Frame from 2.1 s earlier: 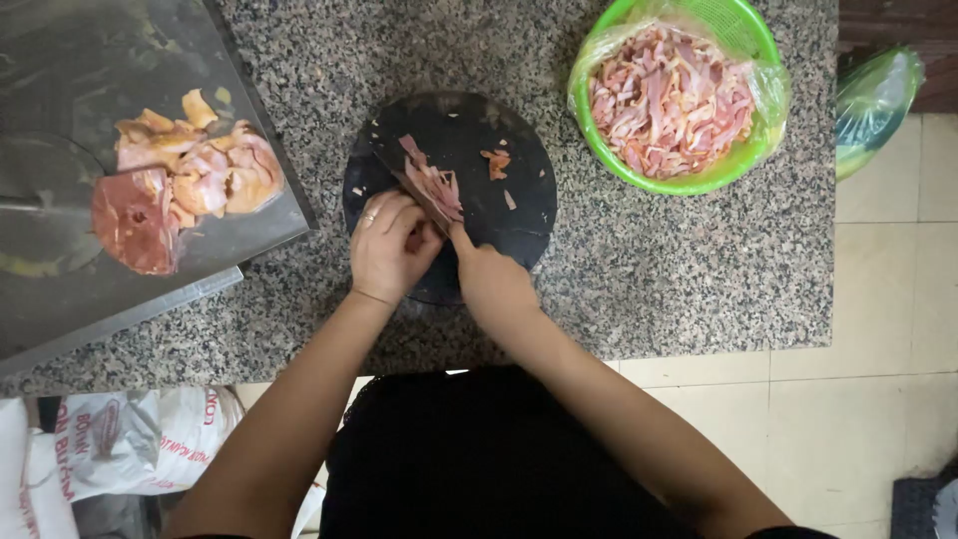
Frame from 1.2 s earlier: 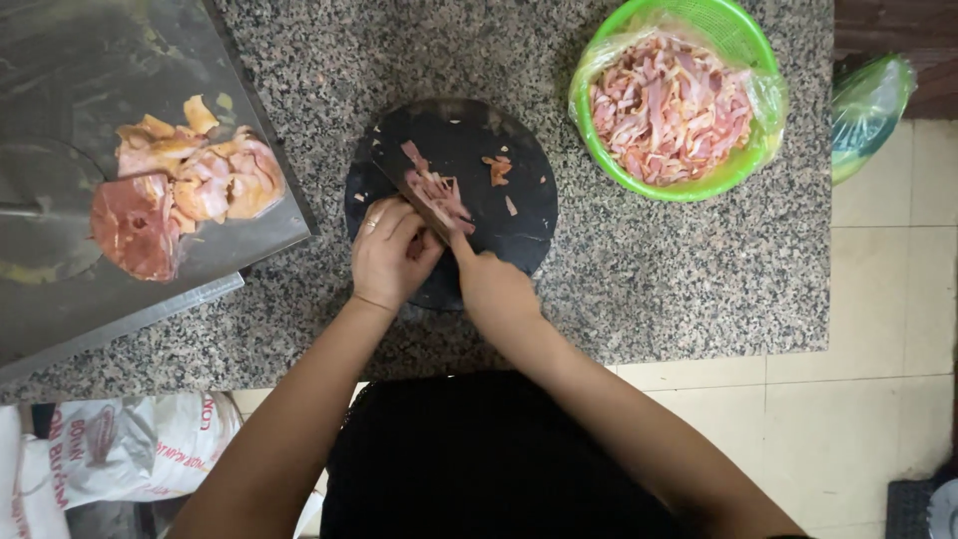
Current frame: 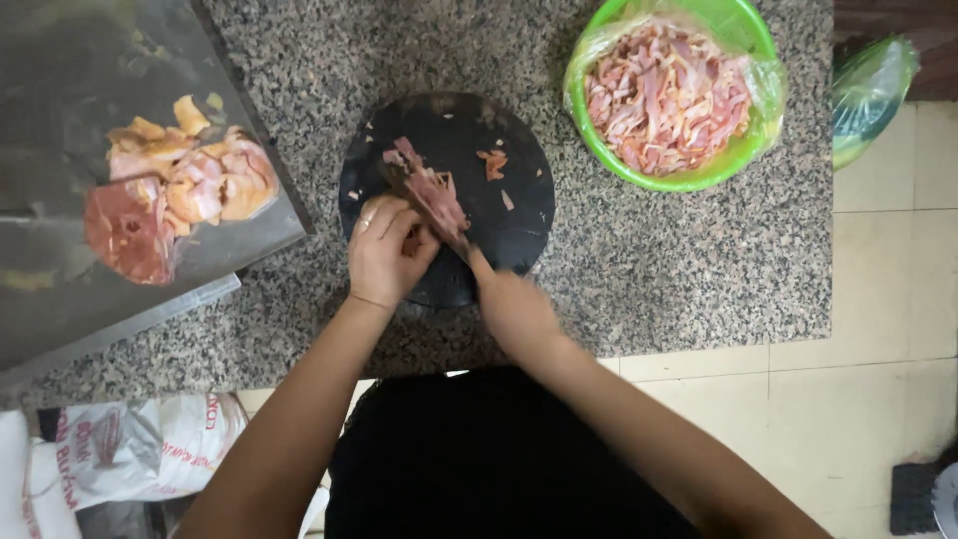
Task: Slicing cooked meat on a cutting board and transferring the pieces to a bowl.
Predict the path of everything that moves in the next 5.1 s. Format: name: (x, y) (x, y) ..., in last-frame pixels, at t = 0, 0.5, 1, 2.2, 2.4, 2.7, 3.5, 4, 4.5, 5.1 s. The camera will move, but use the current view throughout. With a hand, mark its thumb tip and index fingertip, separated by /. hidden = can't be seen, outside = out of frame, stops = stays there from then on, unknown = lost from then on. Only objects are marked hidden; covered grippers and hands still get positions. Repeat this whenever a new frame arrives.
kitchen knife: (443, 229) (450, 237) (419, 207) (439, 236) (441, 232) (440, 233) (443, 228) (451, 220) (424, 205) (451, 219)
right hand: (495, 290)/(475, 250) (507, 305)/(488, 264) (471, 267)/(455, 230) (497, 305)/(475, 260) (495, 295)/(473, 251) (495, 302)/(479, 263) (490, 293)/(477, 252) (501, 280)/(487, 247) (469, 264)/(453, 225) (497, 285)/(482, 248)

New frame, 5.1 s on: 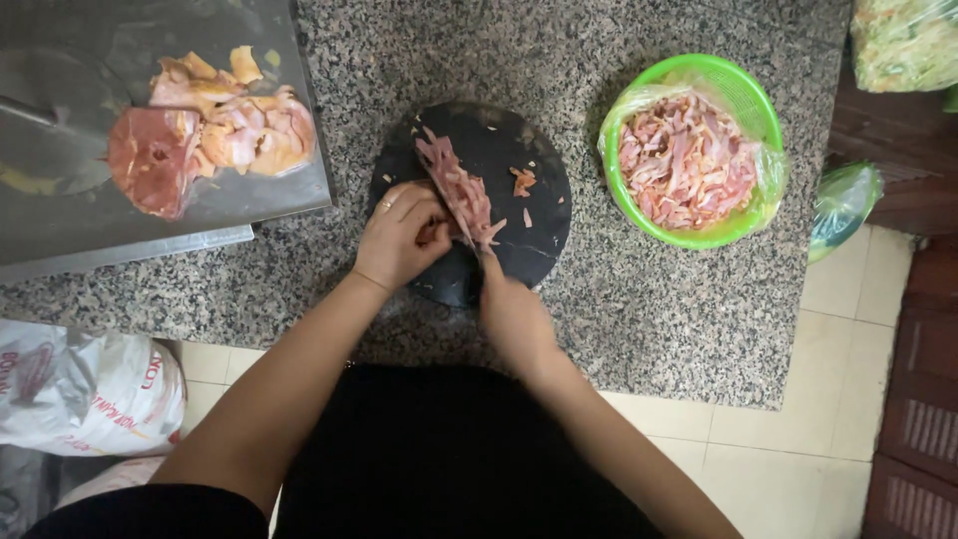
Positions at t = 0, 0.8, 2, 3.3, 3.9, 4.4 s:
kitchen knife: (463, 222) (447, 201) (443, 202) (467, 229) (441, 205) (445, 205)
right hand: (495, 293)/(487, 256) (473, 263)/(469, 236) (471, 263)/(466, 230) (496, 289)/(496, 269) (470, 267)/(463, 233) (475, 269)/(472, 236)

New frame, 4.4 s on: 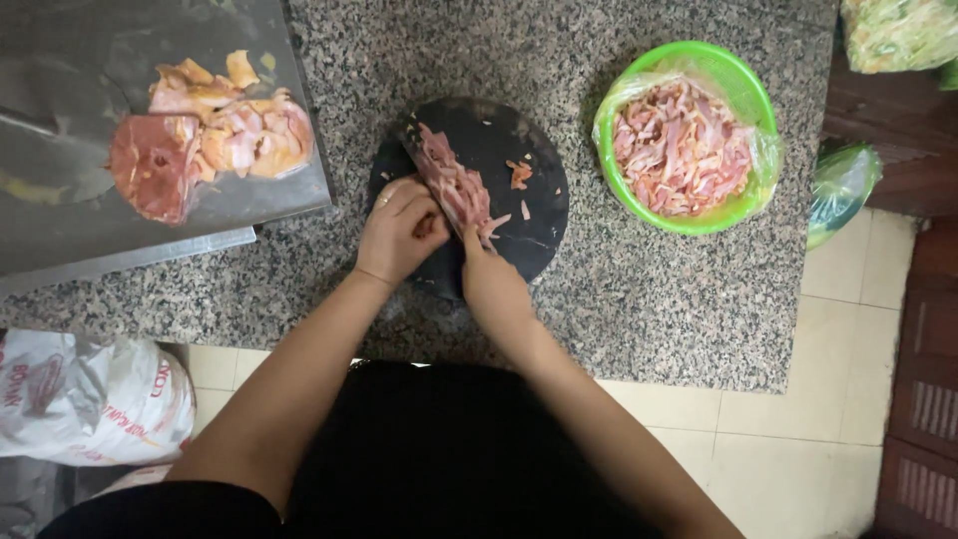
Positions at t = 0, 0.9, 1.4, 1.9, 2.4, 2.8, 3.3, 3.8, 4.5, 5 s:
kitchen knife: (445, 202) (456, 226) (448, 216) (465, 253) (459, 247) (445, 220) (462, 239) (450, 220) stops
right hand: (477, 264)/(472, 232) (488, 293)/(482, 254) (480, 277)/(473, 253) (499, 318)/(492, 288) (486, 315)/(482, 282) (476, 279)/(468, 247) (498, 305)/(491, 276) (477, 285)/(475, 247) (481, 290)/(473, 248) (477, 273)/(478, 245)

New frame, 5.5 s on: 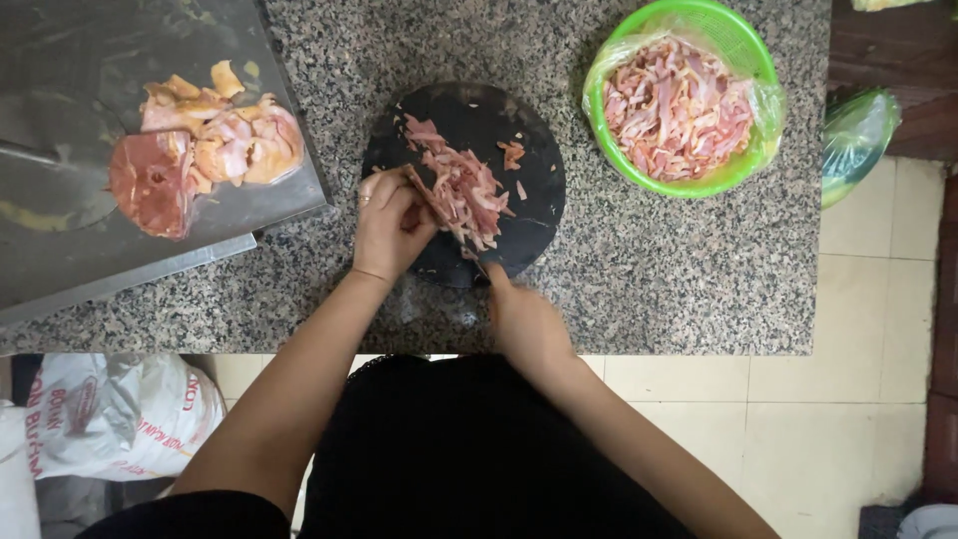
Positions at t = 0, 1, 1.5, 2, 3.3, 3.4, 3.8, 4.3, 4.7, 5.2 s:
kitchen knife: (458, 235) (457, 228) (489, 214) (480, 216) (463, 199) (473, 219) (454, 209) (440, 186) (468, 229) (431, 178)
chunk of cooked meat: (415, 213) (410, 208) (406, 203) (447, 211) (439, 209) (436, 209) (438, 211) (438, 208) (440, 207) (434, 213)
pile of sliced meat strips: (465, 184) (465, 184) (493, 169) (485, 171) stops
left hand: (429, 209)/(421, 204) (426, 207)/(417, 201) (419, 227)/(397, 191) (454, 214)/(455, 198) (442, 214)/(435, 204) (443, 214)/(434, 204) (445, 214)/(433, 206) (443, 214)/(433, 206) (445, 223)/(435, 206) (440, 222)/(428, 207)
right hand: (497, 300)/(490, 272) (486, 286)/(488, 271) (511, 270)/(515, 260) (507, 274)/(506, 262) (488, 262)/(486, 240) (507, 275)/(503, 252) (485, 273)/(479, 242) (469, 250)/(468, 226) (504, 296)/(504, 274) (459, 235)/(457, 205)

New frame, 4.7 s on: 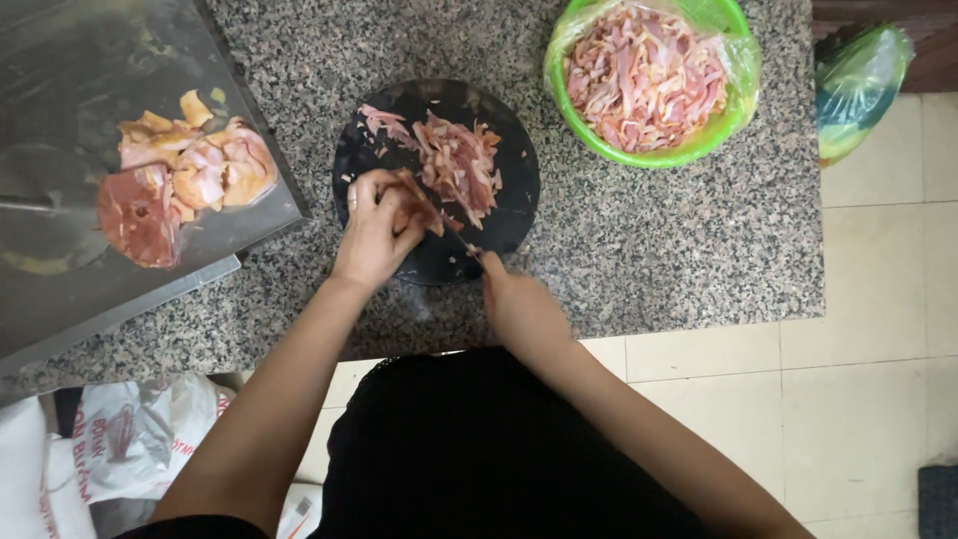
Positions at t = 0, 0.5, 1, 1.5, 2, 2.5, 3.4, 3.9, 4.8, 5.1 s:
kitchen knife: (446, 223) (403, 177) (443, 228) (445, 223) (416, 197) (445, 226) (425, 211) (425, 209) (446, 231) (417, 197)
right hand: (490, 285)/(489, 263) (439, 230)/(434, 201) (490, 300)/(473, 260) (484, 283)/(482, 259) (454, 257)/(444, 222) (475, 278)/(481, 252) (463, 270)/(457, 238) (461, 265)/(460, 243) (498, 296)/(488, 262) (452, 251)/(451, 229)

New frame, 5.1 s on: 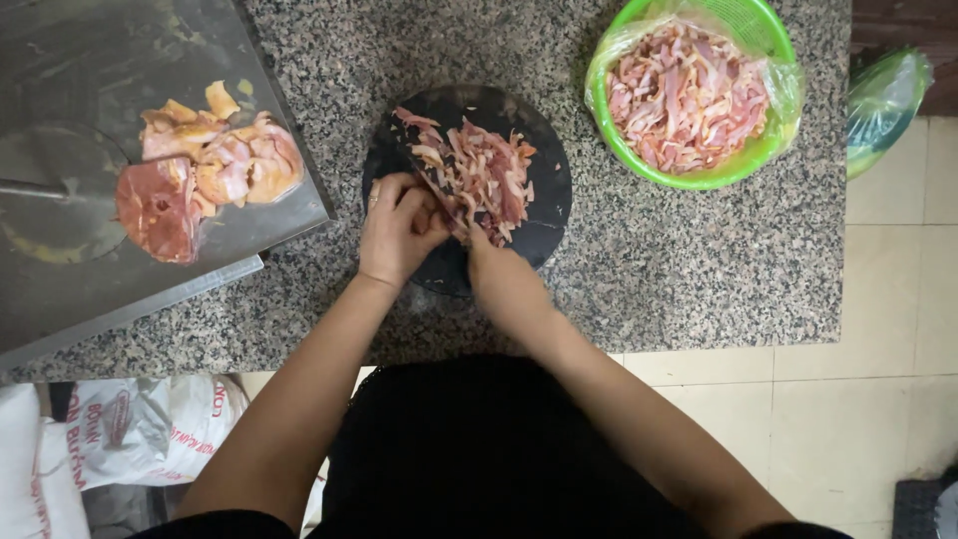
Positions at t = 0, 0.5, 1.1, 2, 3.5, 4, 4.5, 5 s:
kitchen knife: (445, 202) (437, 199) (463, 239) (434, 207) (447, 221) (465, 246) (436, 212) (430, 201)
chunk of cooked meat: (427, 214) (424, 216) (419, 215) (414, 216) (408, 207) (412, 209) (406, 210) (403, 207)
left hand: (440, 217)/(428, 210) (436, 219)/(424, 212) (434, 214)/(423, 208) (428, 217)/(416, 206) (422, 208)/(416, 198) stops
right hand: (476, 259)/(475, 236) (469, 259)/(474, 234) (502, 304)/(496, 277) (467, 266)/(462, 242) (481, 294)/(476, 276) (494, 302)/(503, 296) (464, 265)/(467, 253) (461, 259)/(462, 238)

